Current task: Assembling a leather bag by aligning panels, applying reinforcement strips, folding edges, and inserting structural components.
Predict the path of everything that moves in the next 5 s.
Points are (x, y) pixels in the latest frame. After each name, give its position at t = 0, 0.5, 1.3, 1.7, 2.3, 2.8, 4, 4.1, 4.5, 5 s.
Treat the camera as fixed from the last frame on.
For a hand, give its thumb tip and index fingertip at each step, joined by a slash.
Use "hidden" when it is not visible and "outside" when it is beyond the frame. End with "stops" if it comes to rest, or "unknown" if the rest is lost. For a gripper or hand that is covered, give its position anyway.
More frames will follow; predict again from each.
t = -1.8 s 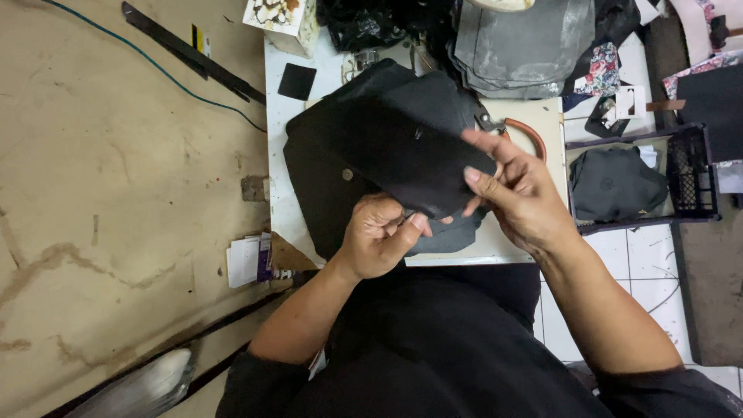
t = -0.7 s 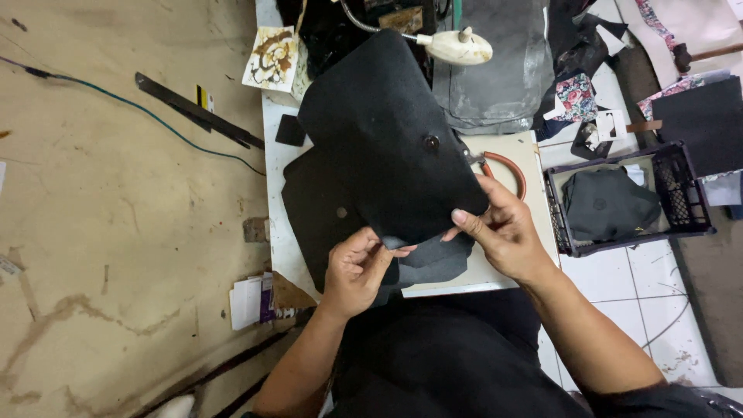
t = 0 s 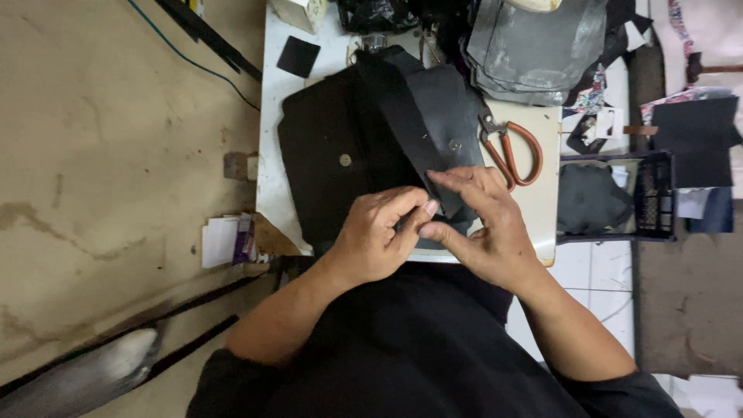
black leather flap with cream reinforcement strip: (404, 128) (397, 126) (389, 172) (406, 174) (406, 160) (454, 172) (520, 196) (508, 190) (443, 173) (448, 153)
left hand: (428, 203)/(421, 223) (436, 210)/(424, 226) (460, 282)/(447, 309) (455, 249)/(436, 280) (458, 244)/(439, 281) (458, 256)/(432, 296) (454, 313)/(426, 342) (449, 301)/(428, 334) (442, 271)/(422, 291) (446, 264)/(421, 288)
right hand: (417, 230)/(430, 175) (437, 203)/(450, 228) (467, 270)/(488, 277) (475, 234)/(473, 256) (451, 249)/(467, 278) (461, 268)/(479, 296) (473, 312)/(506, 309) (472, 304)/(511, 301) (449, 260)/(472, 286) (446, 283)/(479, 288)

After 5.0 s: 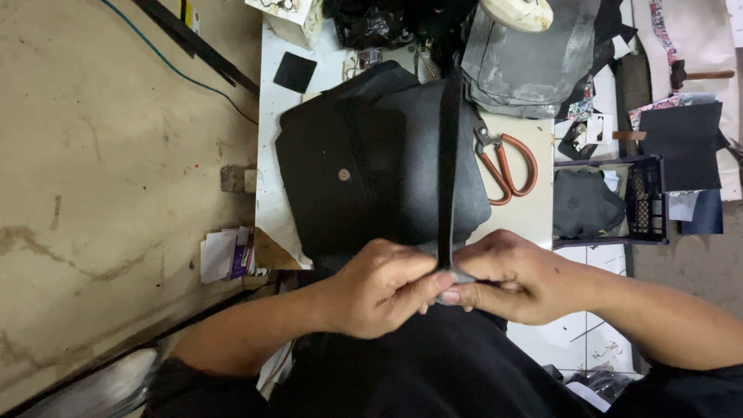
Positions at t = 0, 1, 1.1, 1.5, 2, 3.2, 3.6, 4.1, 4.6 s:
black leather flap with cream reinforcement strip: (447, 168) (378, 157) (387, 151) (383, 149) (394, 153) (394, 147) (378, 153) (378, 153) (370, 159)
left hand: (447, 278)/(423, 302) (420, 228)/(408, 260) (428, 226)/(413, 256) (434, 222)/(426, 250) (440, 227)/(426, 251) (450, 219)/(460, 201) (438, 217)/(440, 205) (430, 227)/(431, 211) (422, 226)/(422, 209)
right hand: (448, 297)/(480, 301) (438, 235)/(451, 249) (444, 227)/(455, 246) (458, 225)/(444, 231) (459, 222)/(448, 227) (461, 221)/(459, 216) (448, 227)/(443, 216) (444, 216)/(437, 216) (434, 214)/(429, 215)

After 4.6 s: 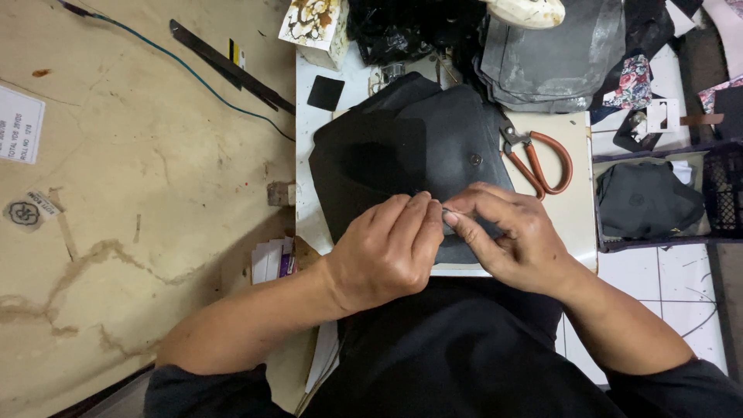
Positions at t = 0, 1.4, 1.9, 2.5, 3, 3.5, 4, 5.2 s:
black leather flap with cream reinforcement strip: (383, 166) (365, 173) (366, 176) (367, 180) (364, 182) (358, 177) (357, 182) (401, 156)
left hand: (438, 227)/(437, 210) (417, 218)/(410, 211) (407, 228)/(406, 211) (405, 230)/(405, 216) (406, 231)/(406, 218) (399, 220)/(394, 218) (406, 239)/(380, 206) (404, 221)/(402, 208)
right hand: (446, 214)/(441, 215) (431, 217)/(426, 220) (420, 219)/(415, 222) (419, 220)/(415, 222) (420, 222)/(411, 222) (417, 224)/(410, 221) (421, 223)/(416, 219) (406, 220)/(405, 222)

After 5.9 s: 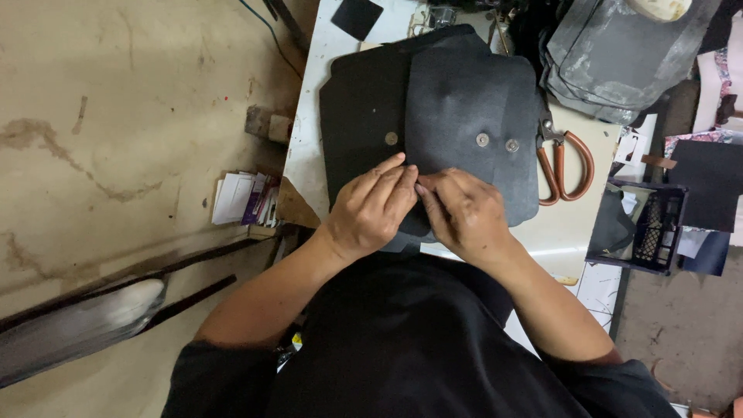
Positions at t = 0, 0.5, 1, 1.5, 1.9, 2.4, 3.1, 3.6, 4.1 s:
black leather flap with cream reinforcement strip: (453, 116) (445, 122) (436, 117) (459, 119) (461, 119) (474, 133) (456, 105) (457, 108) (470, 112)
left hand: (414, 182)/(419, 170) (377, 153)/(378, 147) (432, 184)/(430, 201) (463, 212)/(448, 226) (464, 195)/(438, 219) (493, 212)/(477, 241) (468, 177)/(474, 192) (497, 196)/(476, 227) (492, 201)/(461, 214)
right hand: (416, 183)/(418, 186) (421, 206)/(422, 212) (448, 193)/(444, 190) (476, 191)/(470, 206) (469, 186)/(461, 195) (500, 183)/(493, 196) (481, 167)/(478, 173) (504, 166)/(498, 170) (505, 181)/(491, 185)

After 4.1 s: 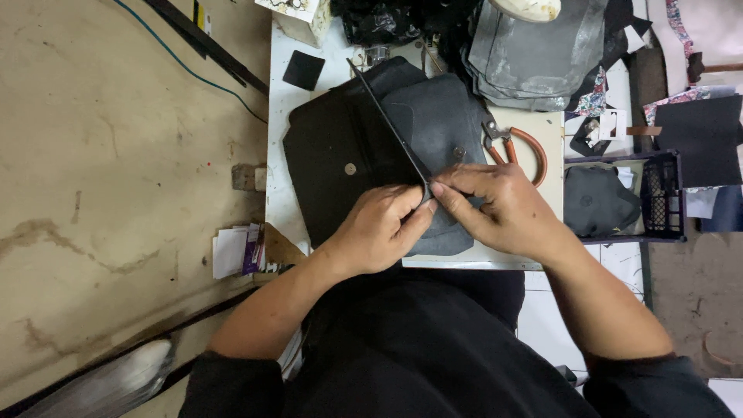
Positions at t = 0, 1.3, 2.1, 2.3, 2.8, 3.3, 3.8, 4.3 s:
black leather flap with cream reinforcement strip: (392, 134) (413, 148) (442, 162) (449, 159) (440, 145) (429, 160) (433, 150) (413, 210)
dark grey leather lining panel: hidden hidden hidden (465, 151) (453, 131) (441, 159) (443, 156) (436, 218)
left hand: (433, 206)/(412, 222) (410, 190)/(401, 210) (404, 196)/(397, 216) (400, 201)/(394, 218) (418, 191)/(428, 165) (410, 174)/(414, 162) (421, 190)/(431, 142) (423, 166)/(422, 138)
right hand: (433, 186)/(426, 192) (427, 206)/(425, 189) (437, 193)/(452, 215) (452, 190)/(464, 209) (431, 189)/(445, 177) (438, 185)/(440, 196) (423, 189)/(447, 135) (430, 182)/(441, 196)

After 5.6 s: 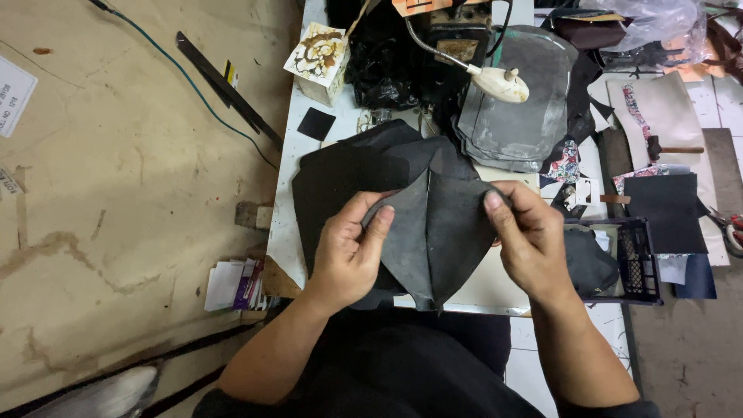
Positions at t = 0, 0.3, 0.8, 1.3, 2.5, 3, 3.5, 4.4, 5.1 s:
black leather flap with cream reinforcement strip: (402, 238) (406, 236) (410, 235) (405, 246) (345, 195) (353, 201) (400, 232) (377, 243) (255, 220)
dark grey leather lining panel: (460, 232) (442, 242) (431, 245) (439, 243) (480, 221) (487, 212) (484, 248) (476, 275) (645, 212)
left hand: (387, 206)/(401, 205) (408, 211)/(418, 175) (416, 206)/(425, 169) (422, 207)/(424, 175) (290, 175)/(295, 174) (279, 203)/(244, 176) (439, 217)/(441, 184) (424, 231)/(403, 228) (196, 185)/(213, 218)
right hand: (492, 196)/(477, 197) (445, 210)/(435, 203) (432, 224)/(432, 228) (439, 212)/(439, 226) (543, 193)/(546, 213) (565, 208)/(551, 205) (556, 222)/(533, 222) (468, 241)/(486, 261) (724, 191)/(726, 192)

